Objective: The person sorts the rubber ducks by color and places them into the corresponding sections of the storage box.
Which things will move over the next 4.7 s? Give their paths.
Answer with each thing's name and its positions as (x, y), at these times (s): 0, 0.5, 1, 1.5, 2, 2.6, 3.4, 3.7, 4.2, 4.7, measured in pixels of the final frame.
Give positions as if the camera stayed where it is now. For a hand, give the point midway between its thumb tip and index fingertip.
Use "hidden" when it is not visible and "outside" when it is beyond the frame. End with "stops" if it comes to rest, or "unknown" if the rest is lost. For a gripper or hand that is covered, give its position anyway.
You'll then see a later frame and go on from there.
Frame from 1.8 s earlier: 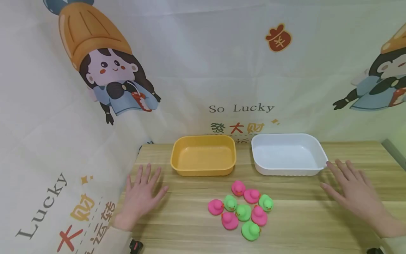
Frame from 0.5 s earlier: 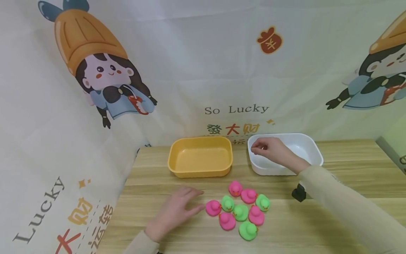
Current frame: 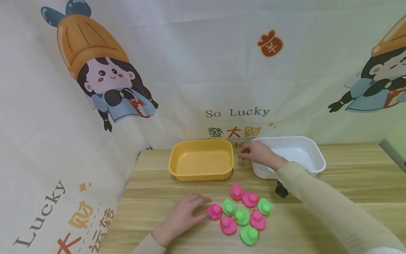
pink rubber duck: (214, 212) (214, 212) (215, 211) (215, 211) (209, 204) (196, 177) (191, 159) (192, 162) stops
left hand: (206, 201) (208, 203) (210, 204) (211, 204) (206, 197) (192, 174) (189, 157) stops

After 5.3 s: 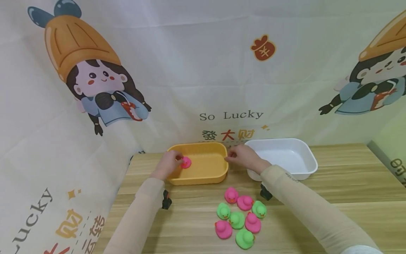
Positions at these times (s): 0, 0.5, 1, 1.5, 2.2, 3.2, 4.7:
pink rubber duck: (223, 229) (223, 229) (223, 229) (223, 229) (226, 233) (212, 216) (196, 157)
left hand: (181, 158) (180, 160) (199, 193) (213, 221) (219, 224) (205, 209) (191, 154)

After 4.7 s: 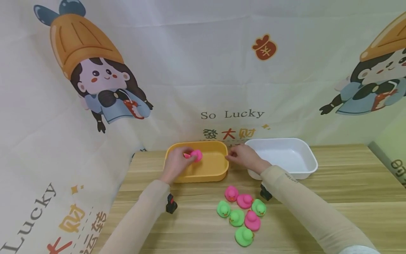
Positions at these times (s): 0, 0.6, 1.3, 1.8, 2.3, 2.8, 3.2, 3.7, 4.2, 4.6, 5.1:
pink rubber duck: (232, 193) (232, 193) (232, 193) (232, 193) (232, 193) (232, 193) (232, 193) (232, 193) (232, 193) (230, 193) (218, 174)
left hand: (192, 152) (194, 156) (191, 156) (190, 154) (199, 166) (212, 186) (219, 190) (226, 188) (226, 187) (224, 187) (212, 171)

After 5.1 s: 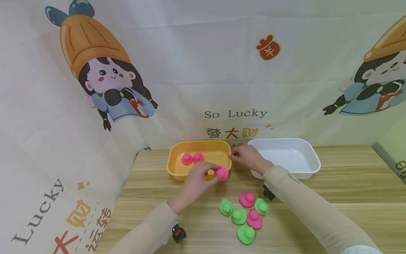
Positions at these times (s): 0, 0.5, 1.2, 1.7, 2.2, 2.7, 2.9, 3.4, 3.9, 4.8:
pink rubber duck: (221, 173) (211, 158) stops
left hand: (215, 169) (206, 155) (207, 150) (206, 153) (204, 153) (202, 153) (201, 153) (204, 158) (228, 187) (248, 209)

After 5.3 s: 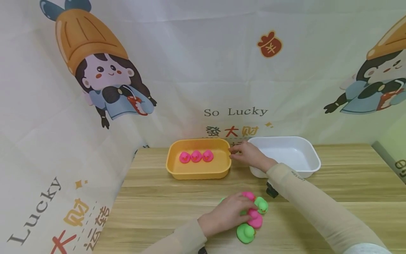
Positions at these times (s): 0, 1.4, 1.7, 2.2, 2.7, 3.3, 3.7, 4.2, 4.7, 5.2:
pink rubber duck: (255, 218) (189, 164) (186, 166) stops
left hand: (247, 207) (185, 158) (183, 160) (181, 160) (181, 161) (180, 159) (190, 162) (226, 183) (244, 190) (244, 191)

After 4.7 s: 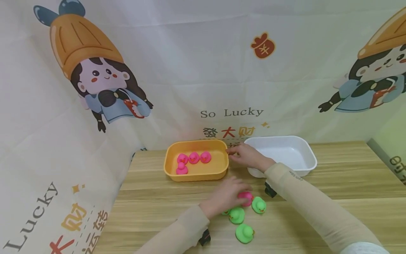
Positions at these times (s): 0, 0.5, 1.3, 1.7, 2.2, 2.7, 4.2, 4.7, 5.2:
pink rubber duck: (246, 198) (246, 198) (232, 185) (214, 165) (193, 158) (191, 167) (194, 169) (195, 169) hidden
left hand: (242, 190) (242, 191) (227, 179) (210, 161) (190, 153) (187, 161) (189, 161) (193, 161) (215, 158)
right hand: (221, 152) (221, 152) (220, 152) (220, 152) (221, 152) (220, 152) (220, 152) (221, 152) (234, 154)

